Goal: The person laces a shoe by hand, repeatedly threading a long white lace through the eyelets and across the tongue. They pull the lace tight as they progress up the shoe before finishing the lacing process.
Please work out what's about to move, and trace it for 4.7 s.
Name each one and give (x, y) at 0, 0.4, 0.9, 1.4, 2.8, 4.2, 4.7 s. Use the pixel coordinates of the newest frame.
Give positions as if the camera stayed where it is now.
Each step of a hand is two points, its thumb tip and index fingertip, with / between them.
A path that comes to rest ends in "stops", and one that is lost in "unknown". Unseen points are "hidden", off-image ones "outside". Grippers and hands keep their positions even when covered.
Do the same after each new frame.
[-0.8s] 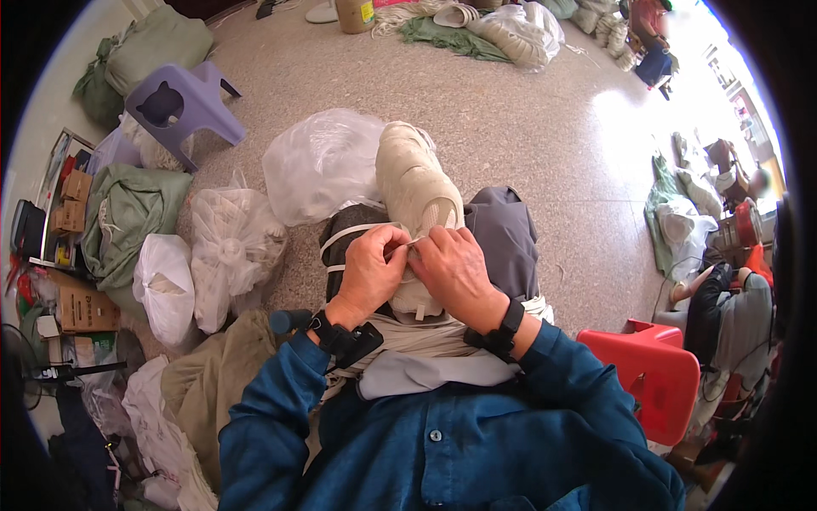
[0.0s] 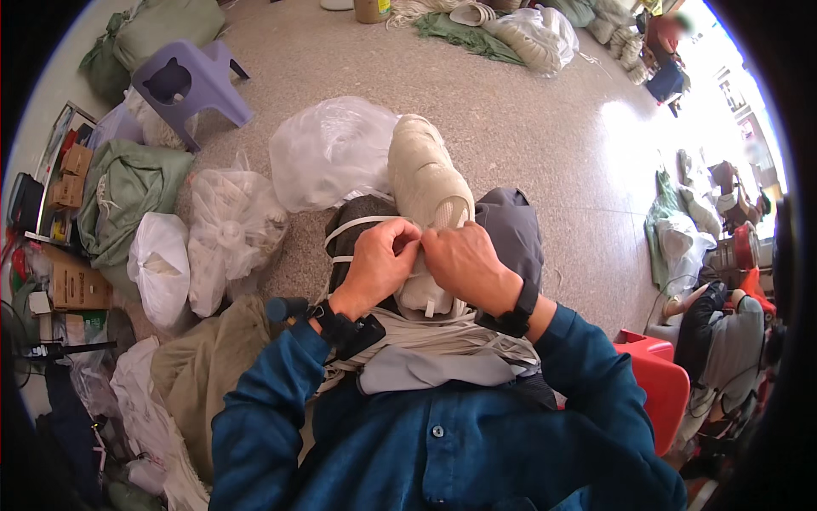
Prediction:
long white shoelace: (347, 227) (487, 273) (463, 265) (443, 254) (448, 259) (458, 273) (440, 257)
left hand: (416, 244)/(416, 242) (418, 247)/(423, 234) (425, 266)/(437, 251) (432, 251)/(428, 259) (420, 247)/(416, 242) (449, 271)/(452, 266) (279, 127)/(319, 95)
right hand: (433, 257)/(440, 256) (608, 335)/(612, 342) (496, 256)/(498, 251) (449, 271)/(467, 276) (486, 276)/(487, 266) (451, 309)/(450, 307) (508, 312)/(502, 321)

